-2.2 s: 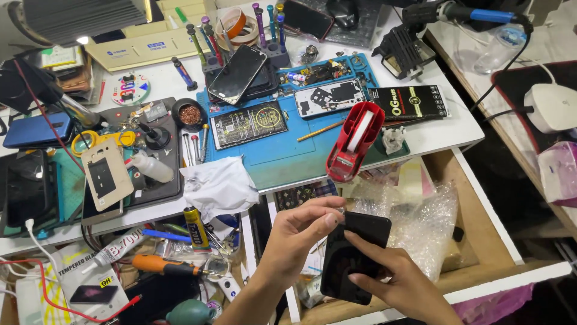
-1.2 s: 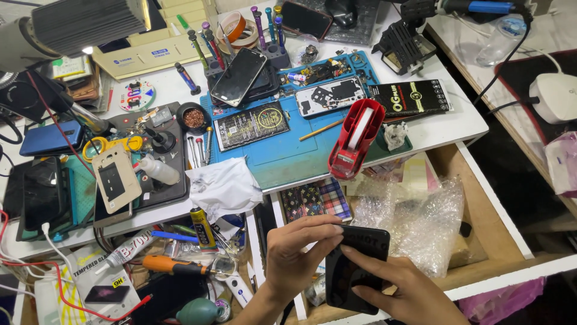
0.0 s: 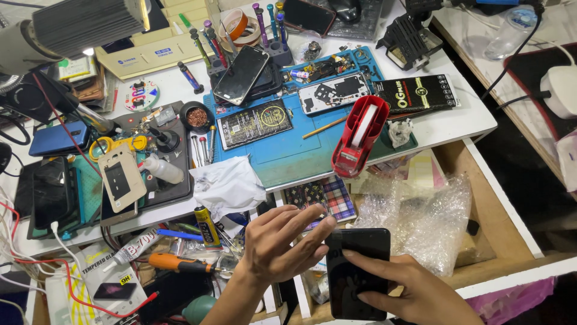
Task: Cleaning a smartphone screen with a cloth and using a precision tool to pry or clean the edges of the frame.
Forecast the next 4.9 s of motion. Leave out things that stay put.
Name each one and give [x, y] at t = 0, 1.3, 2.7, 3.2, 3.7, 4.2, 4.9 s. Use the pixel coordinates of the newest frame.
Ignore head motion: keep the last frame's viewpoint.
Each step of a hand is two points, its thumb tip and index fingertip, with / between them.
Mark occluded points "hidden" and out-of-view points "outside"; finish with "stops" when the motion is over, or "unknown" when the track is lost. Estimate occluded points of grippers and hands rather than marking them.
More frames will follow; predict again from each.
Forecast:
black smartphone: [358, 274] [355, 271] [354, 272] [351, 268] [348, 269] [357, 267] [372, 262]
left hand: [328, 246]/[333, 222] [336, 235]/[339, 223] [331, 229]/[329, 237] [330, 238]/[324, 244] [320, 251]/[318, 255] [325, 233]/[327, 225] [357, 228]/[365, 202]
right hand: [361, 297]/[342, 254] [362, 294]/[340, 252] [361, 295]/[337, 259] [360, 288]/[335, 267] [371, 291]/[328, 278] [375, 286]/[341, 270] [374, 283]/[357, 243]

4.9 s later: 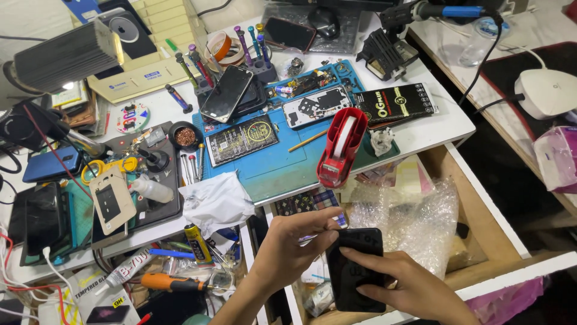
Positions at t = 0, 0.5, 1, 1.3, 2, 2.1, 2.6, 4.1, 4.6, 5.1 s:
black smartphone: [356, 269] [375, 262] [372, 260] [373, 259] [370, 254] [371, 254] [370, 253] [352, 258] [349, 258] [348, 259]
small strip of clear tape: hidden hidden hidden hidden hidden hidden [328, 175] [341, 232] [339, 229] [335, 233]
left hand: [335, 236]/[341, 210] [338, 153]/[334, 168] [332, 162]/[330, 180] [331, 169]/[332, 179] [330, 171]/[330, 181] [330, 171]/[328, 182] [329, 172]/[328, 183] [345, 235]/[343, 223] [342, 249]/[323, 217] [335, 245]/[336, 230]
right hand: [360, 289]/[342, 250] [375, 279]/[367, 229] [373, 276]/[368, 222] [374, 276]/[370, 223] [371, 272]/[366, 220] [371, 272]/[367, 220] [371, 271]/[367, 220] [354, 279]/[343, 237] [351, 277]/[338, 238] [349, 280]/[335, 242]

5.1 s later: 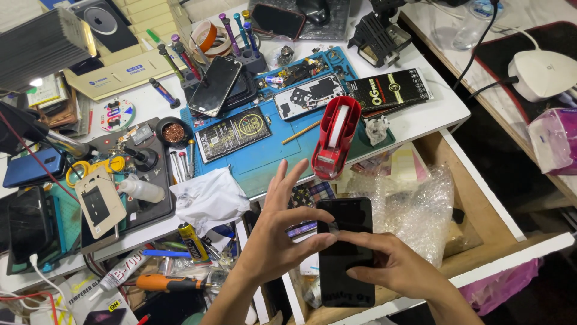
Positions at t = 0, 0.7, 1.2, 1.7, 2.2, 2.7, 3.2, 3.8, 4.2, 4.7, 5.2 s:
black smartphone: [346, 252] [340, 258] [340, 259] [340, 260] [339, 263] [338, 260] [342, 260] [347, 260] [344, 267] [348, 261] [335, 258]
small strip of clear tape: [333, 227] [350, 225] [350, 227] [352, 229] hidden hidden hidden hidden hidden hidden hidden
left hand: [333, 240]/[334, 223] [347, 231]/[343, 228] [349, 234]/[344, 229] [345, 233]/[342, 227] [346, 233]/[340, 237] [344, 233]/[339, 240] [345, 240]/[340, 248] [335, 310]/[334, 298] [338, 286]/[336, 235] [336, 313]/[330, 299] [279, 249]/[305, 183]
right hand: [349, 273]/[333, 235] [348, 278]/[322, 252] [346, 279]/[320, 258] [345, 278]/[318, 260] [345, 283]/[318, 271] [344, 281]/[315, 271] [355, 278]/[316, 269] [367, 273]/[376, 276] [366, 285]/[367, 282] [366, 273]/[343, 239] [347, 277]/[318, 263]

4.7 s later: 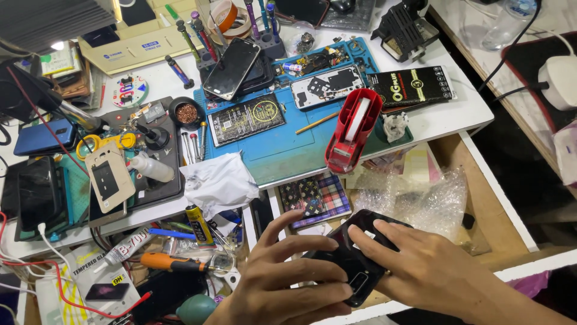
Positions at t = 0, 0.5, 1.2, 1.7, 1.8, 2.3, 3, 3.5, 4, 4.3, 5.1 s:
black smartphone: [358, 256] [345, 252] [350, 250] [344, 243] [343, 244] [343, 238] [346, 248] [331, 241] [340, 250] [353, 254] [321, 222]
left hand: [351, 308]/[345, 293] [297, 239]/[323, 173] [335, 251]/[343, 228] [326, 246]/[336, 227] [325, 246]/[333, 227] [326, 244]/[331, 229] [337, 244]/[346, 226] [328, 239]/[334, 220] [335, 245]/[345, 224] [344, 247]/[352, 224] [312, 230]/[313, 208]
right hand: [375, 269]/[356, 234] [356, 272]/[327, 256] [357, 266]/[365, 198] [399, 242]/[403, 188] [403, 231]/[403, 189] [385, 239]/[346, 228] [358, 261]/[338, 224] [374, 226]/[377, 213] [397, 211]/[373, 228] [388, 232]/[354, 201] [339, 277]/[357, 220]

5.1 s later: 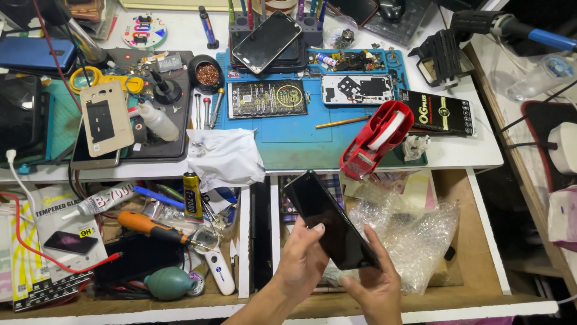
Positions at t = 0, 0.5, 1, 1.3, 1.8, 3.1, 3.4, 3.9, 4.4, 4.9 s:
black smartphone: [332, 222] [355, 262] [376, 247] [400, 248] [408, 255] [399, 260] [400, 261] [400, 263] [402, 263] [407, 266]
left hand: [324, 227]/[326, 205] [337, 270]/[333, 251] [358, 254]/[356, 238] [381, 275]/[379, 252] [390, 267]/[389, 250] [385, 263]/[387, 260] [384, 259]/[383, 258] [384, 263]/[387, 262] [383, 260]/[390, 254] [370, 234]/[359, 230]
right hand: [340, 280]/[365, 227] [383, 278]/[425, 245] [383, 274]/[392, 227] [406, 259]/[388, 239] [413, 262]/[406, 248] [407, 270]/[395, 255] [408, 268]/[397, 251] [408, 269]/[403, 252] [411, 269]/[404, 255] [416, 274]/[401, 257]

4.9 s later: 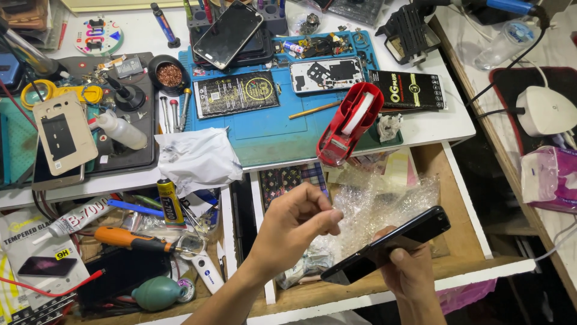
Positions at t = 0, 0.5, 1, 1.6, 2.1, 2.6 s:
black smartphone: [387, 245] [401, 248] [409, 259] [421, 270] [409, 257] [397, 258]
left hand: [342, 219]/[331, 217] [331, 217]/[317, 238] [343, 238]/[346, 233] [373, 264]/[371, 253] [367, 255]/[366, 254] [364, 259]/[375, 256]
right hand: [396, 252]/[382, 237] [407, 258]/[404, 240] [408, 266]/[408, 253] [411, 269]/[415, 260] [408, 266]/[409, 251] [402, 268]/[401, 251]

